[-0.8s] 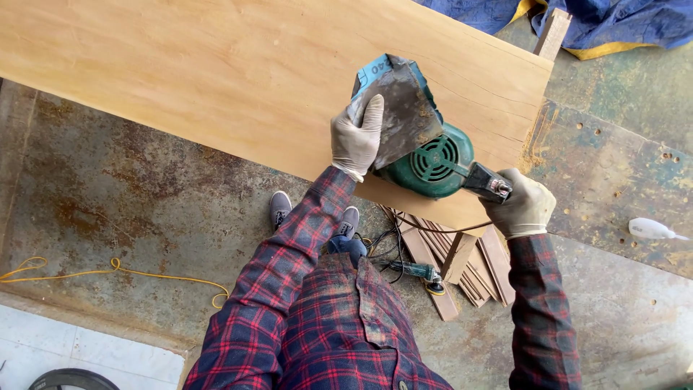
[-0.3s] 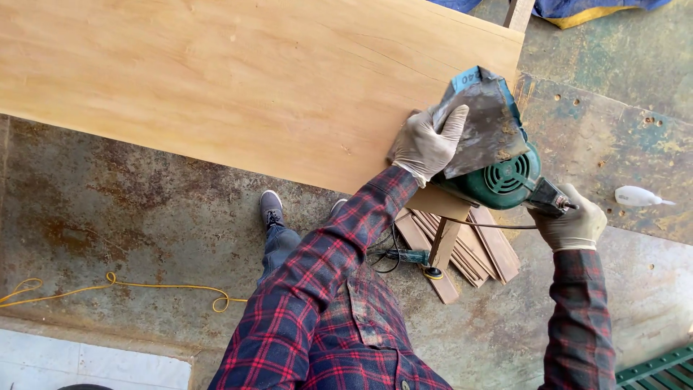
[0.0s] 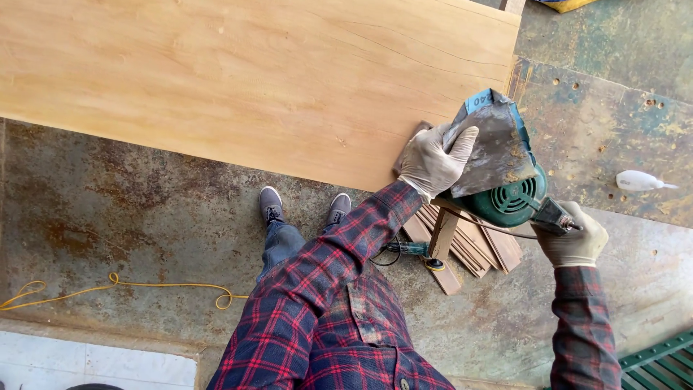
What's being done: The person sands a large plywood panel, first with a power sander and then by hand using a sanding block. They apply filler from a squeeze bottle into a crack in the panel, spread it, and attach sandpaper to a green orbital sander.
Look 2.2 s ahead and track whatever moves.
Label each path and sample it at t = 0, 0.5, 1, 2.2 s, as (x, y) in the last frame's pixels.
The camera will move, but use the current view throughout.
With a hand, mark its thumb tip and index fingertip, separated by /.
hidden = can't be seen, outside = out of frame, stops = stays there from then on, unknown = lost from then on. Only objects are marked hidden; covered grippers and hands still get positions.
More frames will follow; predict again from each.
green power sander: (509, 196) (469, 217) (388, 196) (179, 116)
worn grey and blue sandpaper sheet: (494, 143) (444, 176) (339, 156) (108, 63)
left hand: (474, 131)/(462, 135) (425, 166)/(419, 164) (316, 149)/(317, 153) (84, 58)/(96, 52)
right hand: (529, 213)/(552, 212) (508, 224)/(526, 223) (438, 200)/(457, 197) (259, 138)/(268, 134)

